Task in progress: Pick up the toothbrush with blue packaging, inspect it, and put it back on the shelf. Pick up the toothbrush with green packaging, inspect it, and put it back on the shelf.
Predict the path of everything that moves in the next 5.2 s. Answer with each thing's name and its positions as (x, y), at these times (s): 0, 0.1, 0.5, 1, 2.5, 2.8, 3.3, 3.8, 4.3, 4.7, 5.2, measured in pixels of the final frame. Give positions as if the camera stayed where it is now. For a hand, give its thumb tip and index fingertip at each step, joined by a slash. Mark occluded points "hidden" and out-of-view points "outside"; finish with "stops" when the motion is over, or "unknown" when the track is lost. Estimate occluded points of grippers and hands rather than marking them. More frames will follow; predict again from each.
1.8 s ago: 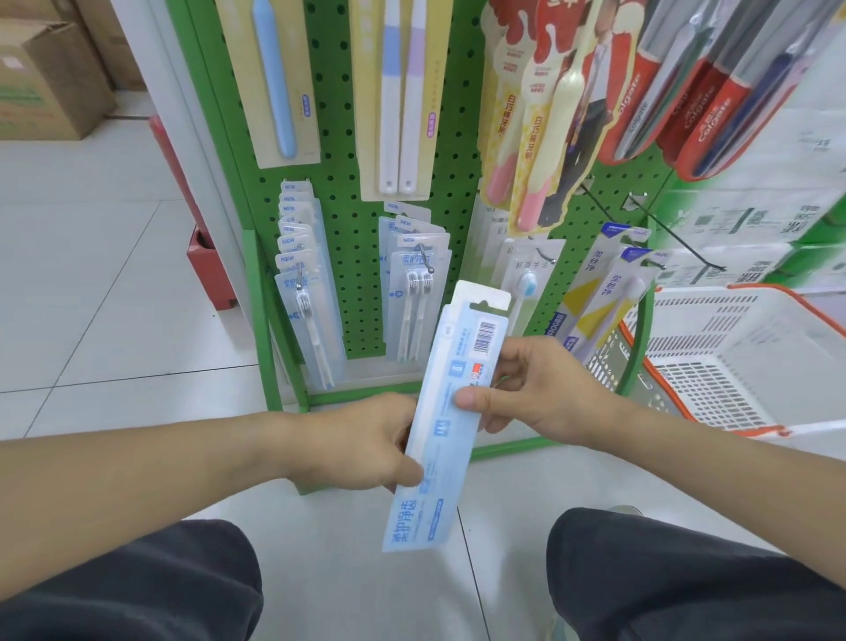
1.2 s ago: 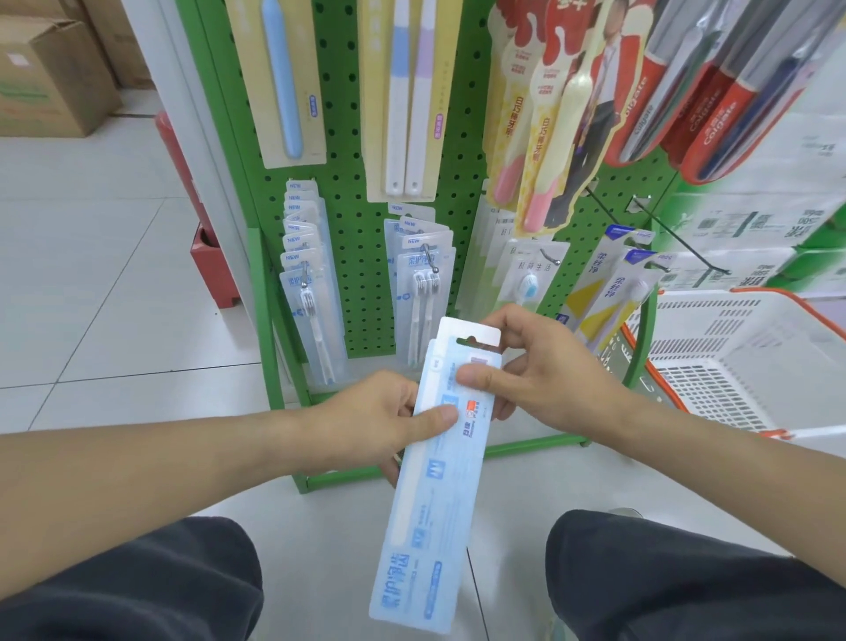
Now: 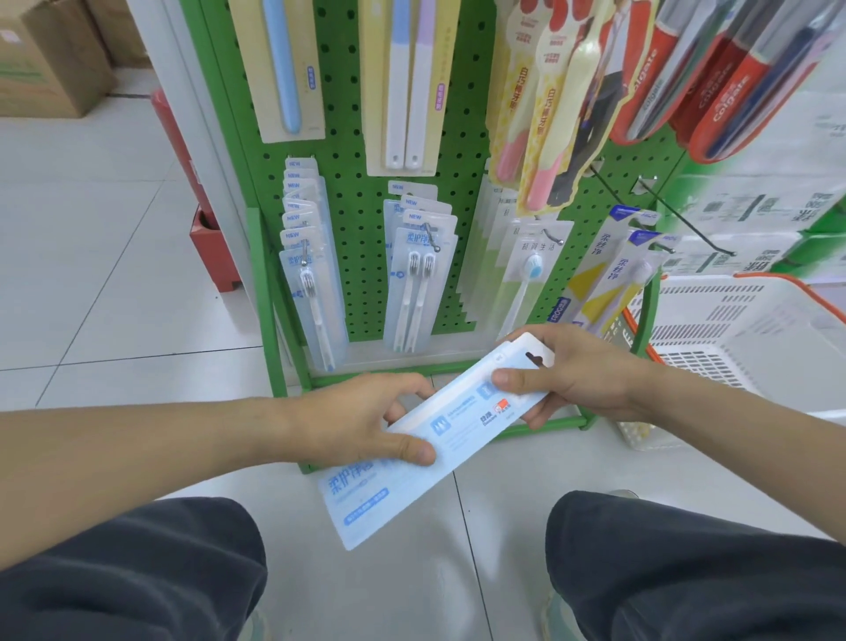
blue twin toothbrush pack: (436, 436) (427, 437) (451, 360) (434, 346) (414, 277) (414, 272) stops
green toothbrush pack with blue bristles: (521, 288) (521, 288) (521, 288) (521, 288) (521, 288) (525, 282) (529, 294) (545, 297) (535, 339) (540, 334) (522, 389)
left hand: (440, 452)/(445, 410) (446, 410)/(439, 400) (424, 383)/(461, 338) (417, 334)/(422, 333) (396, 252)/(393, 256) (394, 248)/(391, 252) (397, 250)/(387, 260) (457, 351)/(443, 361) (541, 345)/(540, 319) (532, 341)/(526, 323) (510, 357)/(501, 345)
right hand: (494, 381)/(494, 372) (488, 378)/(487, 376) (476, 342)/(464, 351) (455, 320)/(461, 320) (433, 293)/(445, 289) (491, 306)/(526, 306) (502, 269)/(542, 262) (512, 261)/(569, 276) (516, 274)/(569, 297) (535, 288)/(579, 302) (537, 311)/(520, 323)

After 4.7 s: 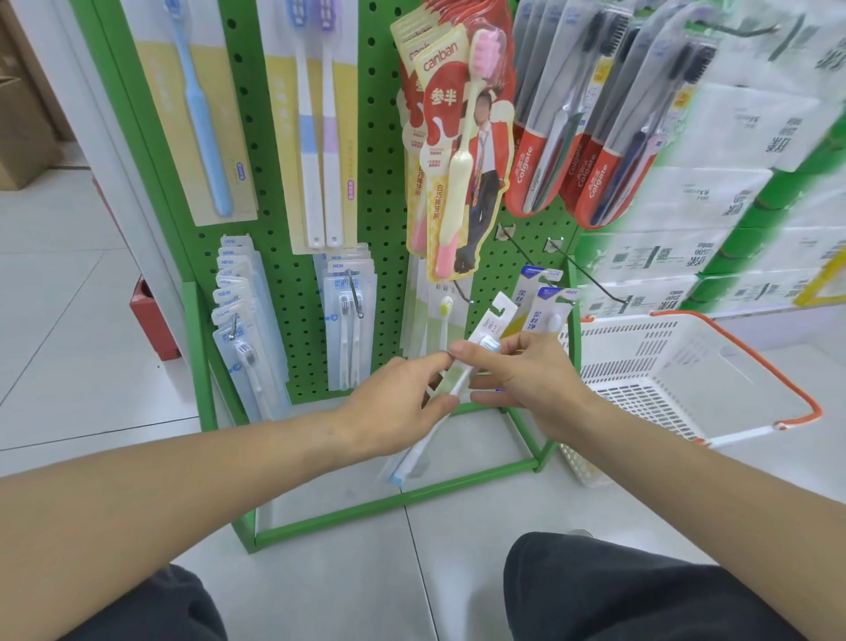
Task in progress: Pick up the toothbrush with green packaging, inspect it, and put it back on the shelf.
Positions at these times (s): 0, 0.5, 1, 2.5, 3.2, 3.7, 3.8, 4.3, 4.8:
green toothbrush pack with blue bristles: (449, 390) (437, 443) (416, 449) (407, 425) (408, 434) (433, 407) (438, 407) (446, 380) (462, 379)
left hand: (457, 393)/(452, 376) (438, 410)/(431, 398) (378, 515)/(409, 460) (365, 463)/(385, 458) (385, 450)/(376, 463) (398, 471)/(416, 406) (400, 475)/(409, 417) (417, 418)/(418, 427) (438, 420)/(434, 425)
right hand: (452, 345)/(494, 355) (458, 365)/(445, 377) (454, 352)/(443, 378) (437, 388)/(449, 390) (464, 354)/(470, 382) (473, 375)/(466, 373) (474, 360)/(471, 364) (439, 347)/(470, 341) (449, 329)/(488, 328)

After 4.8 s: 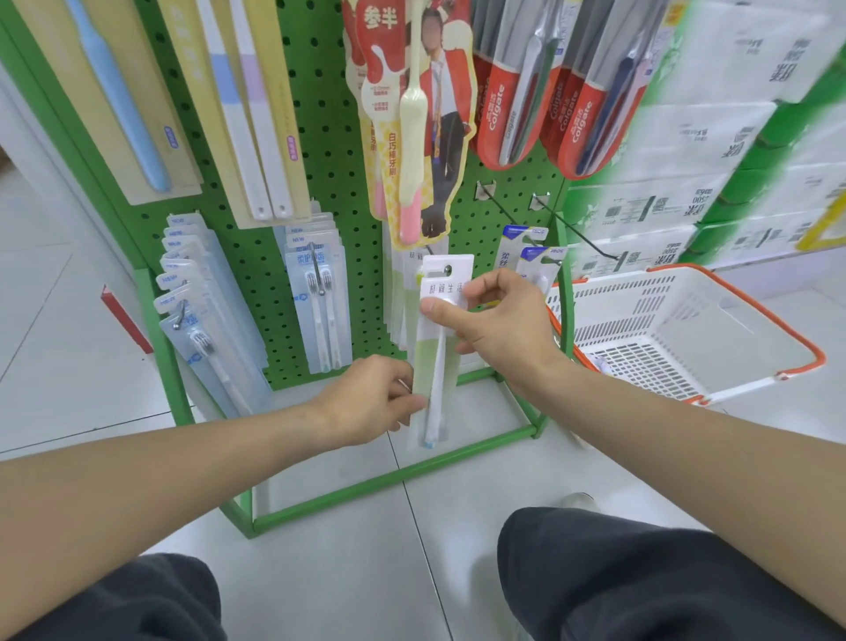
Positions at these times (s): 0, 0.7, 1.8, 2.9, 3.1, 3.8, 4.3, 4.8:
green toothbrush pack with blue bristles: (438, 354) (444, 346) (397, 328) (409, 313) stops
green toothbrush pack with lime bristles: hidden hidden hidden (429, 423) (399, 467) (366, 487) (370, 447) (371, 414)
left hand: (422, 397)/(417, 404) (430, 328)/(434, 317) (407, 298)/(401, 310) (411, 325)/(409, 341) (402, 346)/(391, 360) (367, 412)/(368, 423) (359, 405)/(367, 398) (361, 459)/(382, 440)
right hand: (423, 300)/(466, 296) (426, 296)/(471, 291) (442, 261)/(437, 259) (456, 351)/(462, 358) (414, 352)/(428, 369) (394, 377)/(384, 360) (379, 402)/(364, 390) (383, 428)/(367, 406)

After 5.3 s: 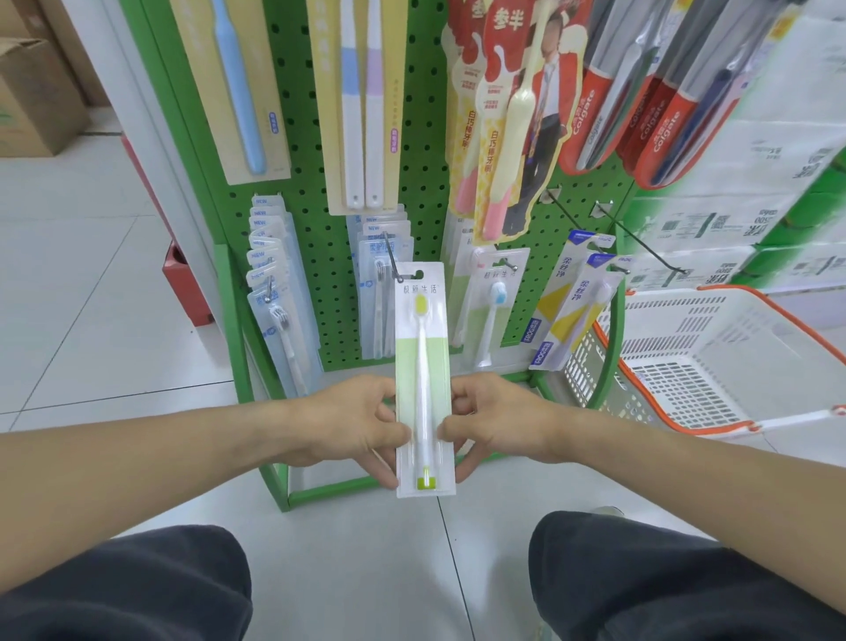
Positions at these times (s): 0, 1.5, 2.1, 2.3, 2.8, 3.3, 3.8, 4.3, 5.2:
green toothbrush pack with lime bristles: (424, 381) (438, 418) (434, 427) (430, 423) (431, 408) (428, 425) (435, 426) (453, 390) (490, 345)
left hand: (404, 437)/(429, 416) (407, 488)/(445, 473) (420, 442)/(432, 430) (418, 430)/(426, 425) (418, 410)/(429, 410) (403, 334)/(406, 384) (428, 354)/(412, 370) (438, 341)/(460, 336) (482, 301)/(495, 295)
right hand: (444, 442)/(416, 421) (437, 413)/(429, 387) (457, 323)/(459, 366) (432, 364)/(434, 400) (426, 443)/(417, 430) (443, 521)/(415, 456) (445, 510)/(452, 459) (439, 404)/(430, 409) (490, 332)/(477, 372)

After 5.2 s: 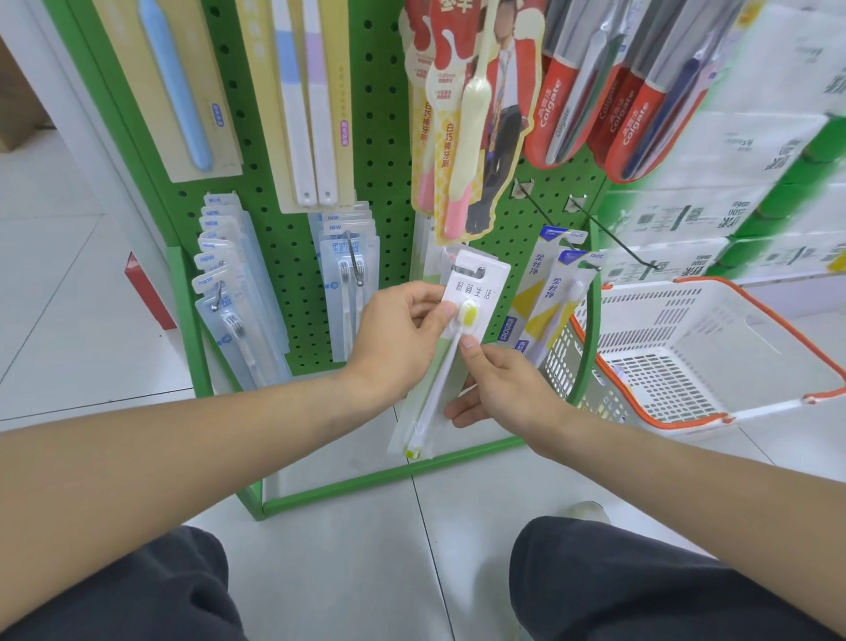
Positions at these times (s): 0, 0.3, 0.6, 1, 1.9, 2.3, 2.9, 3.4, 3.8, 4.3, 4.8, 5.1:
green toothbrush pack with lime bristles: (447, 354) (449, 354) (455, 335) (478, 320) (477, 302) (488, 301) (493, 315) (446, 273) stops
green toothbrush pack with pink bristles: hidden hidden hidden hidden hidden hidden (517, 297) (543, 425) (434, 491) (380, 441) (381, 420) (368, 424)
left hand: (449, 303)/(462, 297) (449, 300)/(458, 292) (449, 296)/(447, 288) (457, 303)/(441, 273) (443, 313)/(440, 271) (449, 314)/(445, 271) (459, 315)/(444, 274) (459, 327)/(437, 312) (445, 338)/(439, 338) (398, 320)/(402, 345) (389, 356)/(388, 341) (391, 358)/(401, 341)
right hand: (459, 334)/(448, 375) (458, 331)/(450, 371) (481, 321)/(482, 316) (466, 311)/(476, 250) (483, 251)/(477, 232) (475, 256)/(474, 252) (534, 260)/(527, 259) (537, 359)/(545, 355) (466, 328)/(461, 348) (427, 319)/(430, 316) (417, 351)/(399, 298) (403, 353)/(408, 326)

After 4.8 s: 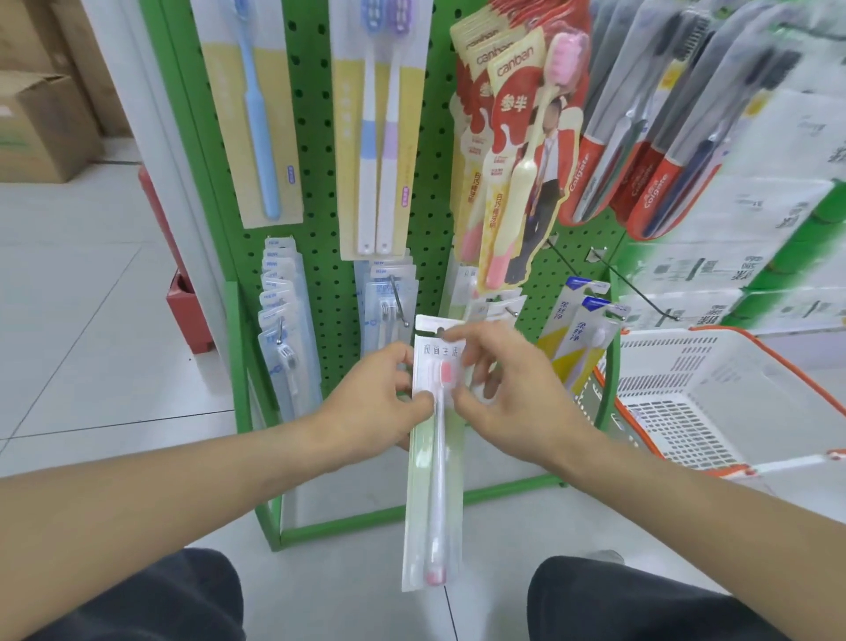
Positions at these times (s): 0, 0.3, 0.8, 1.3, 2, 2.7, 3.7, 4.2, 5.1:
green toothbrush pack with pink bristles: (436, 452) (427, 456) (440, 460) (437, 474) (448, 442) (431, 434) (441, 451) (493, 406) (491, 396)
left hand: (429, 392)/(428, 378) (431, 394)/(440, 378) (458, 425)/(466, 427) (424, 514)/(437, 508) (420, 514)/(449, 488) (434, 560)/(434, 453) (409, 525)/(449, 455) (484, 492)/(485, 380) (483, 387)/(474, 393)
right hand: (455, 388)/(442, 339) (445, 390)/(448, 365) (476, 367)/(469, 357) (468, 419)/(483, 389) (456, 447)/(447, 453) (439, 498)/(426, 445) (488, 345)/(470, 395) (498, 371)/(499, 350) (511, 349)/(511, 353)

